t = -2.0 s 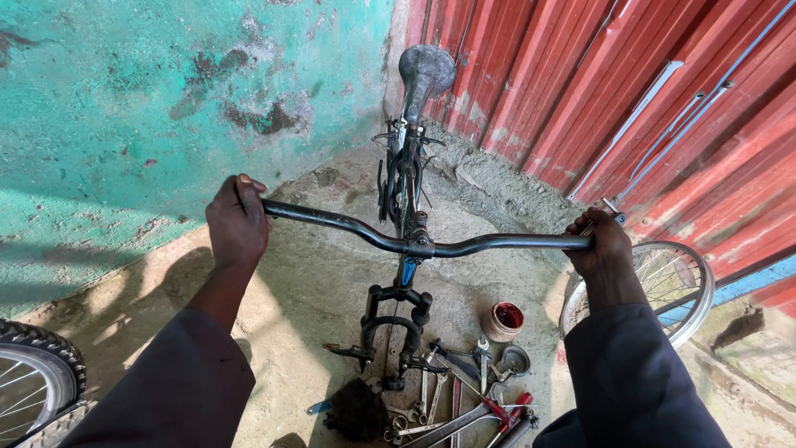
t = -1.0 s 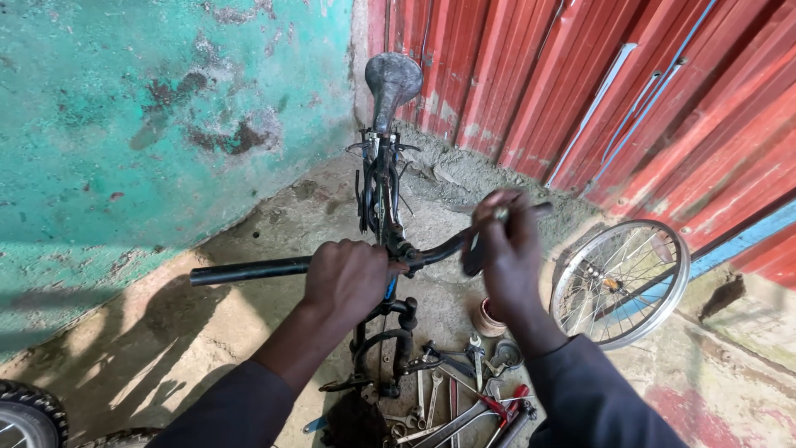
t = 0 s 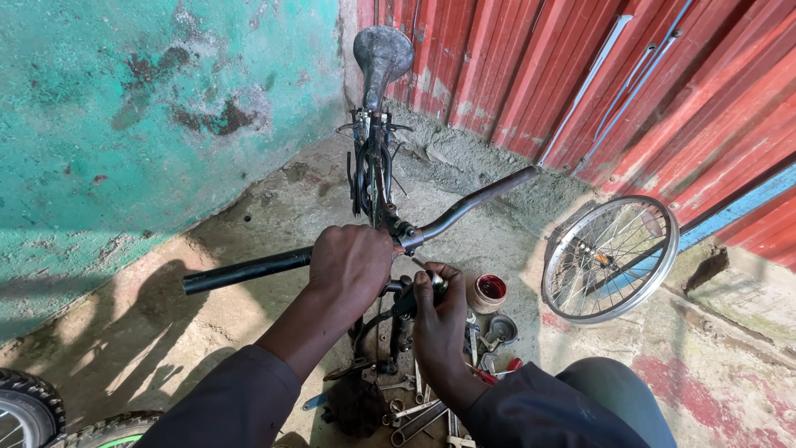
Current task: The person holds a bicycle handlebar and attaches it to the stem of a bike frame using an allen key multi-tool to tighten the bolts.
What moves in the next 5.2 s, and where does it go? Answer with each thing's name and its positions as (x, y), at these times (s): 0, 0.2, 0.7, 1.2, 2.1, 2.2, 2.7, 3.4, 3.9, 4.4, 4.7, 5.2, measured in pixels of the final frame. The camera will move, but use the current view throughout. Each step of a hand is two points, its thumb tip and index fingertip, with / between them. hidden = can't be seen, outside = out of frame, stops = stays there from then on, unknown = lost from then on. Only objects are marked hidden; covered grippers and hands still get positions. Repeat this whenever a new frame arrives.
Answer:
folding allen key multi-tool: (418, 294) (416, 290) (418, 272) (415, 269) (446, 259) (446, 261) (442, 270) (443, 269) (449, 265) (419, 250) (423, 272) (428, 271)
left hand: (387, 247)/(370, 265) (393, 249)/(371, 263) (375, 254)/(370, 256) (377, 253)/(373, 253) (443, 270)/(441, 234) (447, 282)/(450, 242) (435, 300)/(444, 255) (453, 276)/(459, 258) (452, 287)/(436, 257) (403, 229)/(401, 226) (390, 219)/(415, 248) (387, 210)/(422, 249)
right hand: (423, 274)/(424, 273) (415, 272)/(422, 268) (426, 254)/(431, 246) (424, 250)/(431, 243) (490, 209)/(459, 235) (492, 212)/(458, 234) (474, 217)/(447, 228) (491, 229)/(454, 270) (504, 219)/(466, 261) (451, 224)/(435, 225) (427, 226)/(424, 245) (446, 220)/(434, 245)

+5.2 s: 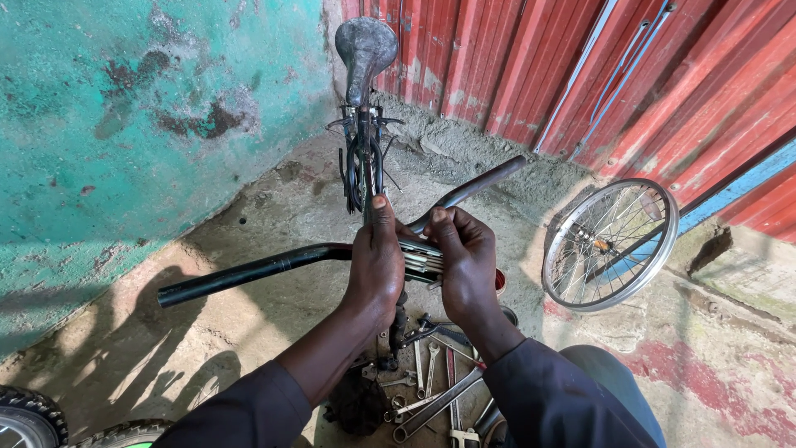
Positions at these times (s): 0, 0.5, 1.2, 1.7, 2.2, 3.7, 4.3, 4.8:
folding allen key multi-tool: (419, 260) (396, 232) (386, 239) (395, 245) (384, 252) (373, 244) (417, 239) (412, 240)
left hand: (375, 201)/(413, 239) (378, 202)/(411, 203) (366, 194)/(413, 210) (395, 202)/(427, 226) (356, 187)/(415, 217) (332, 210)/(376, 221) (421, 254)/(425, 204) (395, 233)/(402, 213)
right hand: (435, 208)/(424, 234) (445, 212)/(419, 224) (377, 266)/(400, 218) (396, 253)/(404, 234) (394, 259)/(403, 222) (369, 296)/(381, 224) (394, 267)/(403, 243) (393, 286)/(401, 233)

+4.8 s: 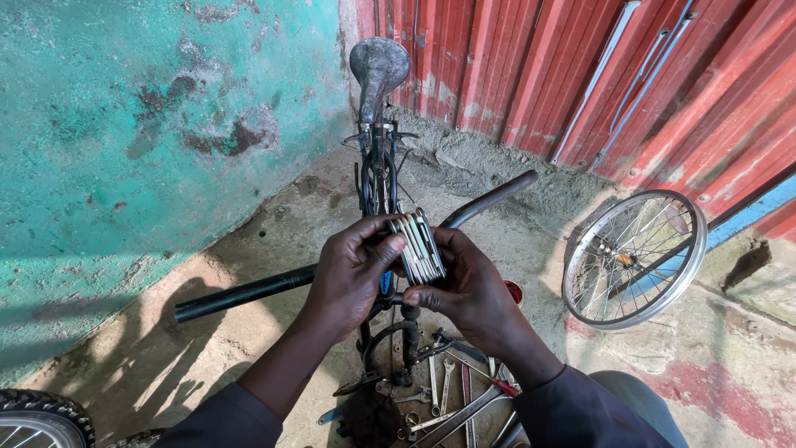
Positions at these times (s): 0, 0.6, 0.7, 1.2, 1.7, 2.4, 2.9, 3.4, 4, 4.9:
black bicycle handlebar: (400, 254) (400, 254) (400, 254) (392, 254) (376, 256) (384, 257) (371, 250) (360, 249) (358, 247) (303, 291)
folding allen key multi-tool: (418, 248) (418, 259) (420, 255) (482, 215) (506, 193) (420, 262) (400, 251) (398, 252) (399, 249) (391, 361)
black bicycle frame with fork and saddle: (382, 200) (382, 200) (382, 200) (377, 205) (361, 198) (371, 206) (370, 201) (365, 200) (363, 199) (350, 197)
left hand: (401, 241)/(409, 221) (399, 240)/(409, 220) (413, 248)/(416, 214) (375, 280)/(359, 263) (389, 251)/(375, 230) (365, 283)/(363, 264) (362, 264)/(351, 246) (360, 264)/(351, 247) (362, 260)/(350, 246) (339, 332)/(341, 324)
right hand: (399, 292)/(408, 241) (440, 247)/(422, 248) (439, 247)/(433, 247) (454, 214)/(469, 215) (476, 171)/(477, 172) (397, 270)/(396, 237) (393, 264)/(387, 236) (390, 264)/(389, 238) (384, 256)/(385, 232) (384, 374)/(389, 367)

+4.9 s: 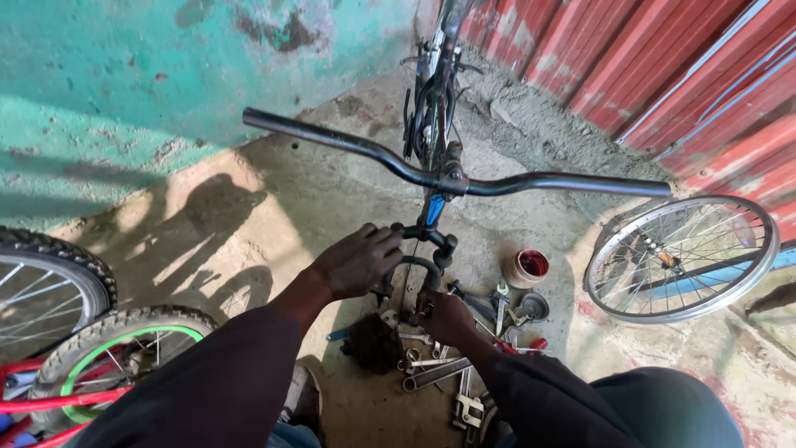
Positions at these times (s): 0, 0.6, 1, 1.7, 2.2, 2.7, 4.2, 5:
black bicycle frame with fork and saddle: (437, 128) (439, 134) (442, 132) (436, 156) (436, 156) (436, 156) (437, 136) (443, 125)
left hand: (389, 266)/(392, 259) (418, 244)/(412, 231) (421, 249)/(415, 236) (475, 344)/(483, 332) (470, 370)/(469, 364) (517, 341)/(516, 338) (389, 204)/(393, 212) (377, 265)/(375, 280)
right hand: (416, 317)/(421, 311) (435, 247)/(429, 234) (434, 244)/(430, 251) (496, 262)/(477, 263) (509, 261)/(496, 271) (527, 300)/(522, 295) (438, 225)/(439, 231) (434, 306)/(444, 302)

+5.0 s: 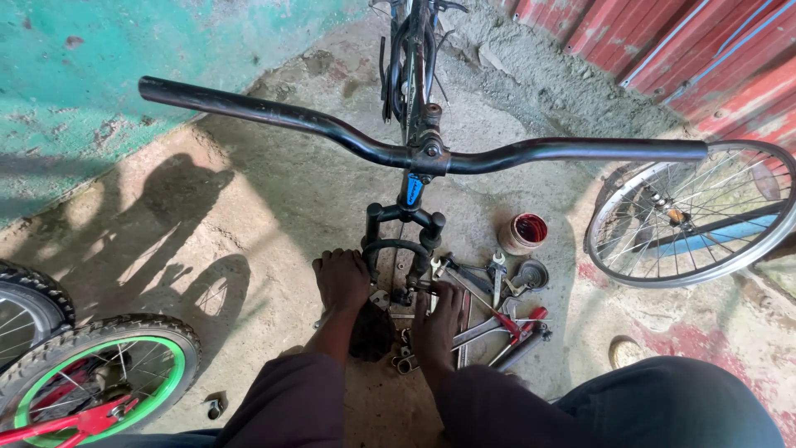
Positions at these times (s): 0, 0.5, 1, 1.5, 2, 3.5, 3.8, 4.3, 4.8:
left hand: (356, 249)/(356, 264) (320, 251)/(342, 253) (331, 261)/(342, 258) (332, 262)/(336, 257) (334, 266)/(344, 266) (418, 277)/(420, 288) (423, 275)/(417, 286) (417, 278)/(429, 292) (397, 284)/(412, 286)
right hand: (420, 292)/(430, 286) (467, 265)/(449, 268) (456, 270)/(458, 272) (440, 257)/(449, 267) (423, 285)/(427, 296) (460, 279)/(442, 292) (462, 284)/(446, 292) (439, 292)/(435, 288) (442, 294)/(440, 290)

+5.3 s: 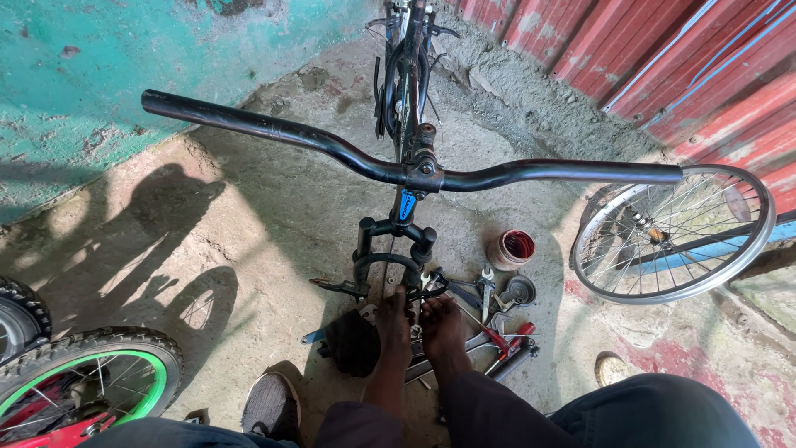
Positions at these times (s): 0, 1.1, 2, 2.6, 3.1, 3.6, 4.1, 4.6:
left hand: (401, 284)/(411, 300) (406, 290)/(410, 300) (398, 288)/(403, 295) (401, 290)/(404, 297) (401, 288)/(404, 298) (397, 287)/(402, 294) (396, 287)/(393, 294) (399, 285)/(400, 293)
right hand: (447, 296)/(440, 298) (440, 300)/(435, 301) (435, 301)/(436, 300) (437, 294)/(442, 299) (438, 292)/(441, 304) (437, 285)/(439, 298) (443, 283)/(428, 280) (436, 289)/(436, 290)

